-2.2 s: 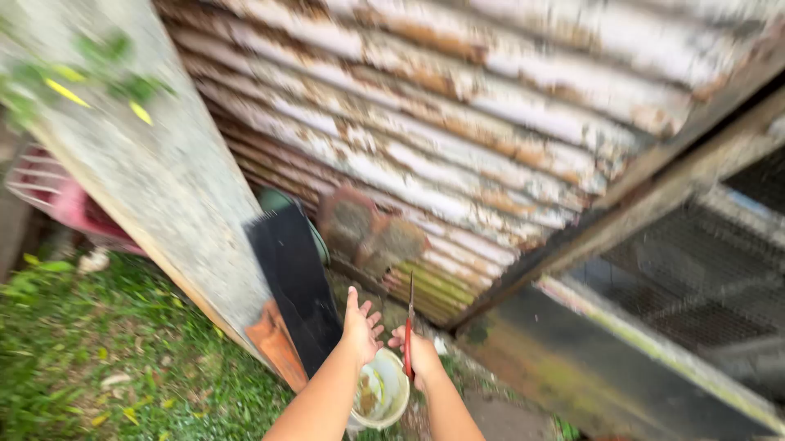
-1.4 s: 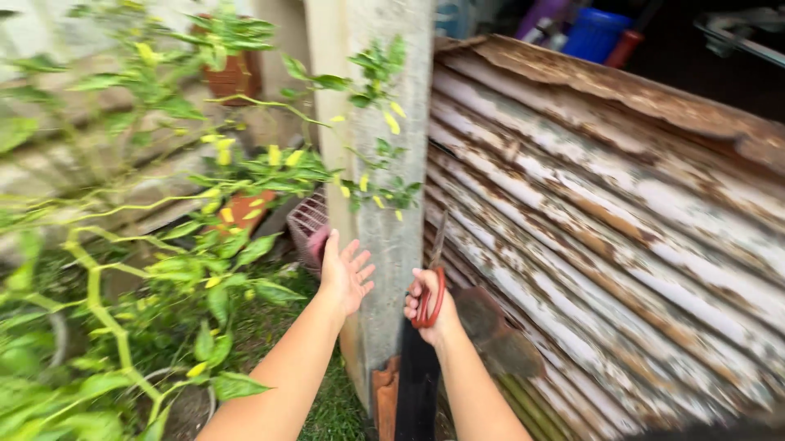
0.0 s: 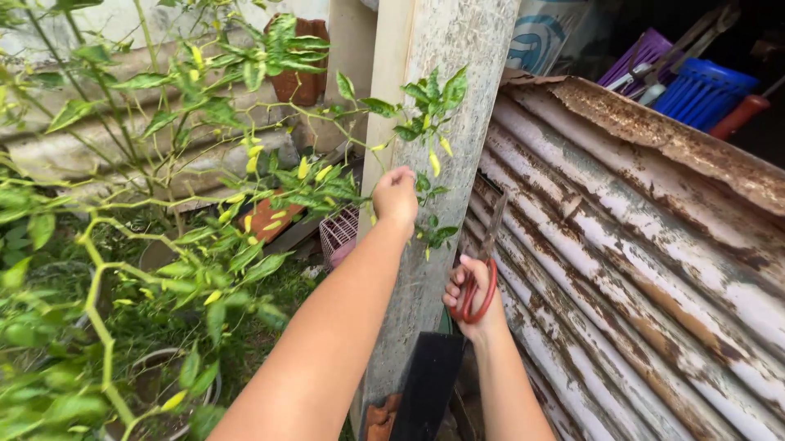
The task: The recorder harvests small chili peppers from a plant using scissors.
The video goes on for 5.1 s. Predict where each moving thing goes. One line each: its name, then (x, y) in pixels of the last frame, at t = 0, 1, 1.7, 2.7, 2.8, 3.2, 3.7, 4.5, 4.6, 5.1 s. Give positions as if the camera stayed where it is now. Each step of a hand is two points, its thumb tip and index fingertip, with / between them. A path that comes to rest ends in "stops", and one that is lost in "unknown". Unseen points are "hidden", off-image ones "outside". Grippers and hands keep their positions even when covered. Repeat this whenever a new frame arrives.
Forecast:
red-handled scissors: (483, 261) (457, 264) (422, 250) (431, 252) (435, 254) (454, 287) (463, 292) (474, 291) (475, 291) (483, 295)
handful of small yellow-green chilies: hidden hidden (347, 255) (363, 245) (365, 244) (379, 253) (376, 246) (399, 213) hidden hidden
left hand: (411, 173)/(407, 168) (377, 175)/(378, 172) (347, 223)/(353, 221) (359, 231)/(361, 224) (361, 234)/(361, 229) (372, 241)/(372, 229) (345, 230)/(377, 227) (398, 188)/(405, 184) (420, 169)/(421, 172) (445, 139)/(447, 136)
right hand: (467, 257)/(467, 279) (438, 263)/(446, 283) (407, 268)/(444, 279) (411, 258)/(439, 277) (424, 264)/(439, 283) (451, 280)/(455, 314) (470, 282)/(462, 320) (479, 282)/(471, 321) (481, 282)/(473, 321) (487, 287)/(481, 324)

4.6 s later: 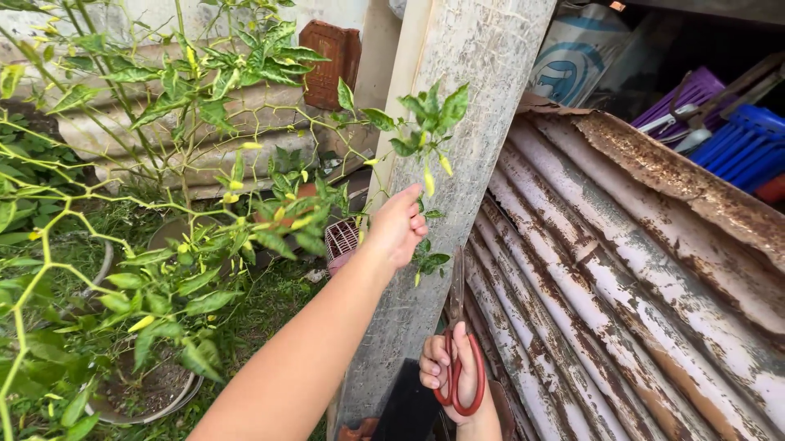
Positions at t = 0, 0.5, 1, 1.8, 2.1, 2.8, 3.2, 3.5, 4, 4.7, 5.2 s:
red-handled scissors: (457, 331) (467, 336) (457, 336) (397, 318) (373, 330) (373, 330) (349, 309) (327, 269) (313, 257) (305, 254) (332, 240)
left hand: (416, 188)/(419, 190) (445, 158)/(450, 154) (425, 181)/(437, 180) (287, 204)/(266, 183) (283, 204)/(280, 201) (305, 213)/(307, 209) (275, 200)/(273, 201) (268, 199)/(264, 200) (268, 202)/(264, 203) (258, 192)/(257, 197) (160, 151)/(167, 152)
right hand: (465, 322)/(450, 365) (472, 327)/(459, 368) (461, 328)/(452, 370) (395, 312)/(396, 352) (360, 331)/(376, 356) (360, 330)/(378, 356) (323, 325)/(361, 337) (308, 288)/(352, 265) (293, 282)/(342, 262) (278, 277)/(334, 265) (307, 249)/(350, 279)

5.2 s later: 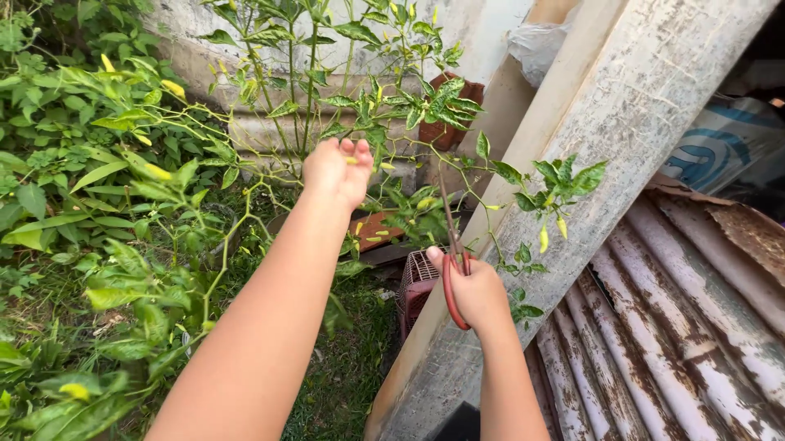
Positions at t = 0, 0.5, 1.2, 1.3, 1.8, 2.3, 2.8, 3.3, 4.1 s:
red-handled scissors: (454, 251) (460, 210) (448, 215) (443, 216) (440, 224) (433, 230) (401, 242) (396, 246) (445, 252)
handful of small yellow-green chilies: (351, 160) hidden hidden hidden hidden hidden hidden hidden (361, 203)
left hand: (336, 142)/(342, 144) (360, 170)/(345, 167) (384, 203)/(388, 207) (387, 198)/(389, 207) (391, 214)/(385, 221) (389, 200)/(384, 205) (376, 238)/(370, 242) (376, 238)/(371, 241) (377, 204)/(376, 212)
right hand: (433, 252)/(457, 291) (437, 223)/(489, 225) (427, 227)/(475, 227) (423, 229)/(470, 232) (422, 236)/(464, 240) (415, 243)/(458, 246) (382, 259)/(419, 248) (377, 256)/(421, 269) (424, 251)/(444, 277)

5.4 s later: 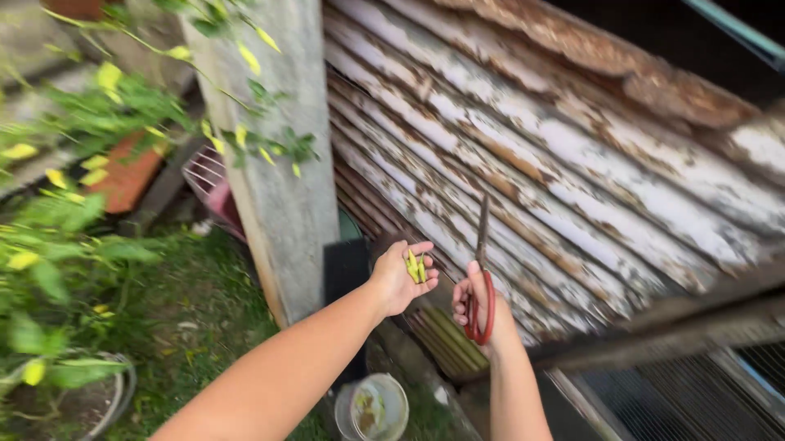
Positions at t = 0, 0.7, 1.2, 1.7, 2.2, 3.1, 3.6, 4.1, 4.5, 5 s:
red-handled scissors: (480, 272) (485, 351) (464, 345) (320, 260) hidden outside outside outside outside outside
handful of small yellow-green chilies: (416, 267) (425, 383) (411, 399) hidden hidden hidden hidden hidden hidden hidden
left hand: (402, 244)/(430, 247) (419, 365)/(427, 367) (406, 313)/(414, 328) (249, 229)/(256, 202) unknown
right hand: (476, 263)/(460, 295) (478, 338)/(477, 372) (459, 331)/(460, 363) (307, 257)/(306, 290) unknown

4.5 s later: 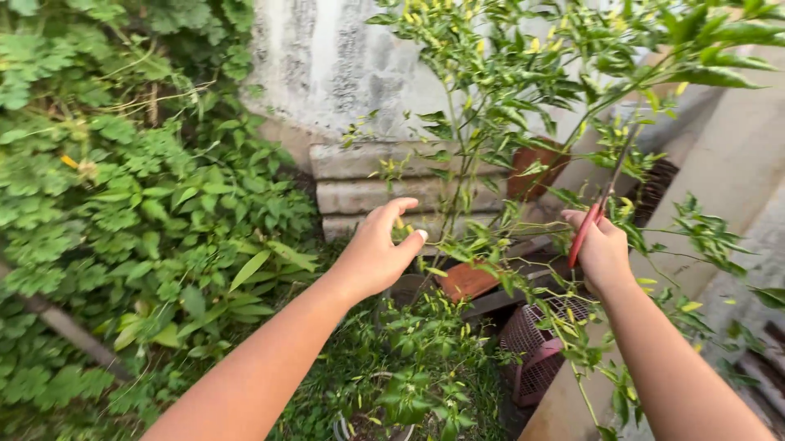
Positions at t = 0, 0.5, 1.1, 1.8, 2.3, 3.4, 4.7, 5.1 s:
red-handled scissors: (599, 206) (607, 179) (578, 156) (619, 179) (697, 145) (528, 140) (447, 215) (427, 221)
long leafy chili branch: (595, 113) (595, 113) (594, 97) (635, 103) (626, 88) (540, 100) (457, 166) (427, 159)
left hand: (421, 236)/(410, 204) (475, 259)/(474, 234) (470, 272)/(473, 248) (473, 280)/(473, 233) (489, 261)/(488, 218) (507, 220)/(508, 192) (436, 244)/(425, 224) (405, 234)/(398, 205)
right hand: (573, 216)/(564, 217) (582, 172)/(568, 173) (561, 154)/(551, 158) (601, 165)/(592, 163) (672, 126)/(660, 109) (513, 149)/(498, 131) (442, 235)/(430, 203) (428, 243)/(423, 226)

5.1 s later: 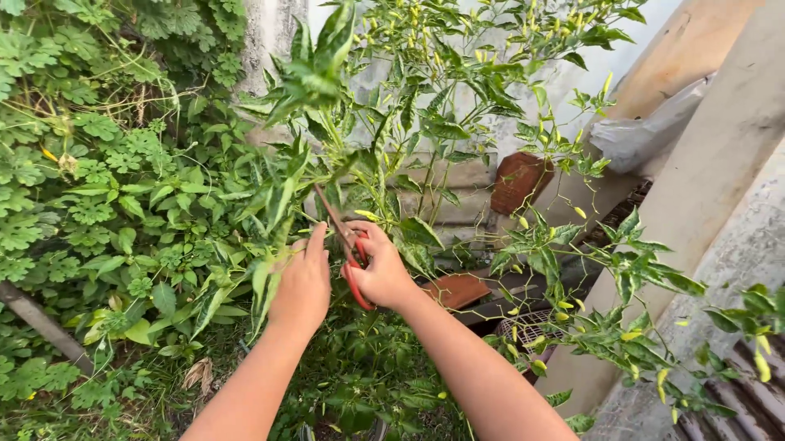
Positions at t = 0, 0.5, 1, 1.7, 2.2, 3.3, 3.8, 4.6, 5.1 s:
red-handled scissors: (346, 245) (450, 254) (464, 228) (404, 236) (404, 224) (421, 226) (433, 232) (399, 241) (409, 234)
long leafy chili branch: (307, 184) (340, 197) (294, 205) (247, 273) (239, 255) (250, 245) (240, 245) (246, 235) (254, 220)
left hand: (323, 258)/(318, 227) (329, 241)/(330, 224) (297, 255)/(297, 240) (267, 303)/(266, 292) (257, 297)/(255, 288) (267, 288)/(265, 278) (258, 290)/(257, 279) (263, 289)/(265, 275) (383, 259)/(373, 231)
right hand: (344, 270)/(342, 251) (420, 265)/(416, 255) (452, 242)/(481, 257) (399, 238)/(419, 255) (398, 225)/(413, 237) (411, 228)/(440, 239) (426, 243)/(446, 253) (386, 245)/(372, 234) (396, 238)/(379, 232)

